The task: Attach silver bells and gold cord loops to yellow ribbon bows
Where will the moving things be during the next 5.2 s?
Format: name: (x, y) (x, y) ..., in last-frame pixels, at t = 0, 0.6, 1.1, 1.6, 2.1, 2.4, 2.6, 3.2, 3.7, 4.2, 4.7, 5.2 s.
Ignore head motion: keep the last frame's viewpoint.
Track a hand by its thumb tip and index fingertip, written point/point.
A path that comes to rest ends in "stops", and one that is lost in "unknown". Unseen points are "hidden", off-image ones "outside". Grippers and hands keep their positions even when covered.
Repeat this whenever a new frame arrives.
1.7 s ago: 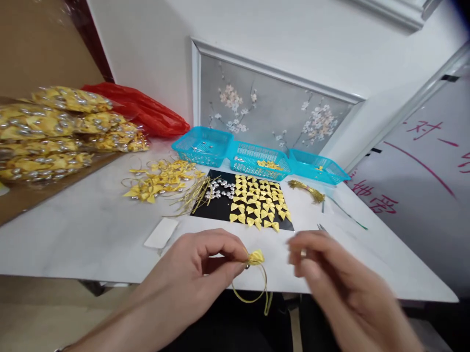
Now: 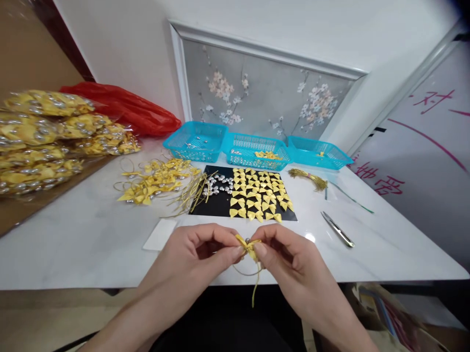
yellow ribbon bow with bell and gold loop: (248, 247) (241, 237) (235, 235) (238, 234) (240, 234) (240, 233) (240, 232) (239, 235) (238, 237) (242, 236) (242, 233) (243, 231)
thin gold cord: (255, 288) (246, 287) (237, 272) (242, 273) (243, 270) (241, 268) (243, 268) (241, 267) (238, 267) (244, 268) stops
left hand: (245, 249)/(246, 256) (237, 239)/(231, 235) (234, 234)/(227, 230) (233, 236)/(226, 228) (240, 235)/(237, 234) (239, 232)/(238, 238) (239, 230)/(237, 235) (240, 234)/(237, 240) (241, 233)/(237, 242) (240, 238)/(238, 243) (237, 231)/(235, 240) (244, 239)/(238, 239)
right hand: (255, 243)/(252, 250) (258, 266)/(238, 275) (255, 254)/(239, 239) (255, 253)/(238, 240) (257, 251)/(240, 256) (258, 250)/(237, 246) (258, 252)/(237, 241) (258, 247)/(239, 242) (256, 244)/(240, 246) (261, 249)/(241, 242) (263, 248)/(244, 238) (263, 246)/(245, 242)

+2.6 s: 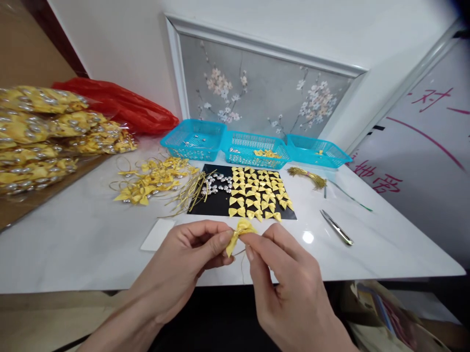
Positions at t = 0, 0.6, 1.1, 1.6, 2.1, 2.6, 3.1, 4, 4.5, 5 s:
yellow ribbon bow with bell and gold loop: (239, 233) (239, 235) (238, 237) (241, 236) (241, 234) (242, 231) (245, 230) (244, 233) (246, 236) (238, 243)
left hand: (239, 230)/(237, 235) (240, 234)/(236, 240) (241, 234)/(236, 243) (240, 239)/(238, 244) (237, 231)/(235, 241) (244, 240)/(237, 239) (233, 235)/(239, 238) (244, 232)/(240, 244) (244, 238)/(244, 241) (246, 240)/(243, 250)
right hand: (258, 253)/(236, 242) (258, 247)/(238, 243) (256, 244)/(239, 247) (261, 249)/(240, 243) (263, 249)/(243, 239) (263, 246)/(244, 243) (265, 246)/(245, 240) (266, 241)/(248, 241) (267, 238)/(256, 237) (266, 242)/(243, 249)

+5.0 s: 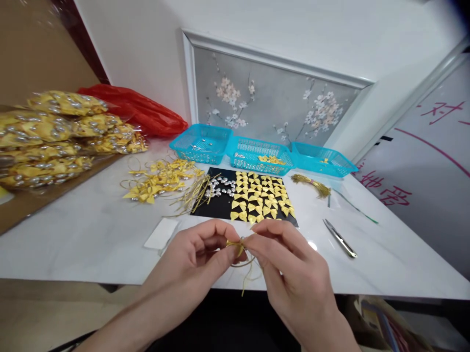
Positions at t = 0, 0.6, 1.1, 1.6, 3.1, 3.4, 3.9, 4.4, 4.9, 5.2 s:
thin gold cord: (246, 278) (247, 281) (248, 277) (246, 270) (249, 268) stops
left hand: (246, 242)/(244, 252) (244, 245)/(248, 248) (242, 240)/(246, 251) (238, 234)/(236, 247) (244, 232)/(234, 248) (242, 235)/(239, 244) (245, 238)/(238, 244) (242, 236)/(236, 243) (242, 239)/(239, 238) (246, 241)/(241, 236)
right hand: (266, 246)/(243, 250) (263, 246)/(243, 251) (264, 242)/(250, 246) (255, 248)/(242, 250) (262, 249)/(244, 250) (262, 252)/(244, 250) (262, 256)/(243, 247) (263, 253)/(244, 248) (261, 249)/(244, 250) (262, 248)/(247, 253)

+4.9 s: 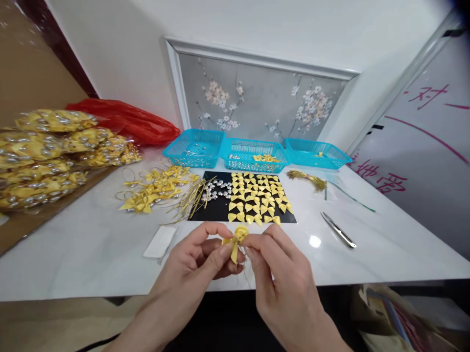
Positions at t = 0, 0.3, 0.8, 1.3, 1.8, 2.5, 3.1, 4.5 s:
left hand: (236, 241)/(233, 241) (240, 243)/(235, 239) (227, 242)/(235, 251) (232, 241)/(234, 259) (237, 240)/(237, 257) (232, 245)/(242, 246) (233, 247)/(240, 252) (240, 231)/(232, 250)
right hand: (255, 250)/(239, 253) (256, 249)/(242, 255) (258, 249)/(241, 254) (253, 237)/(248, 232) (251, 237)/(250, 251) (252, 237)/(248, 251) (253, 237)/(249, 248) (257, 246)/(241, 247)

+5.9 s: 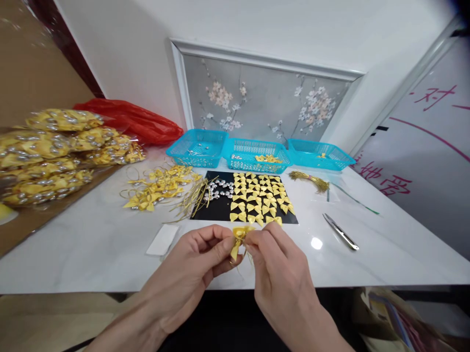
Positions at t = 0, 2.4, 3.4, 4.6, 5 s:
yellow ribbon bow with bell and gold loop: (239, 239) (230, 243) (239, 238) (242, 254) (238, 254)
thin gold cord: (245, 266) (250, 288) (248, 270) (239, 294) (254, 279)
left hand: (244, 237)/(234, 247) (223, 241)/(229, 248) (232, 240)/(237, 238) (238, 254)/(250, 262) (233, 257)/(240, 252)
right hand: (257, 244)/(245, 251) (311, 262)/(295, 245) (245, 274)/(246, 281) (260, 257)/(243, 264) (256, 262)/(250, 254)

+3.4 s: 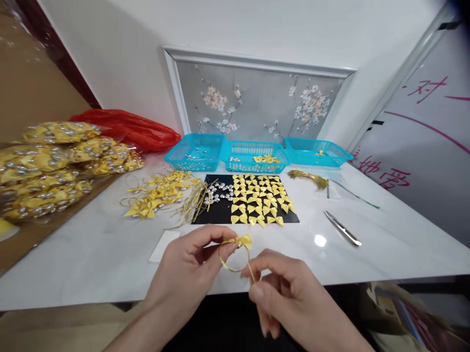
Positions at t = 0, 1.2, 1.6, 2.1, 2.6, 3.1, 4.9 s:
yellow ribbon bow with bell and gold loop: (240, 242) (244, 257) (240, 257) (240, 251) (232, 246) (236, 256) (243, 250)
thin gold cord: (251, 273) (242, 297) (257, 281) (240, 286) (261, 283) (285, 268) hidden
left hand: (233, 243)/(239, 241) (240, 257)/(253, 265) (235, 260)/(242, 255) (224, 250)/(240, 249) (219, 250)/(233, 250) (219, 262)/(235, 270) (241, 257)/(246, 259)
right hand: (248, 277)/(250, 284) (262, 259)/(245, 267) (258, 264)/(252, 257) (243, 298)/(237, 311) (280, 283)/(267, 303) (295, 239)/(288, 259) unknown

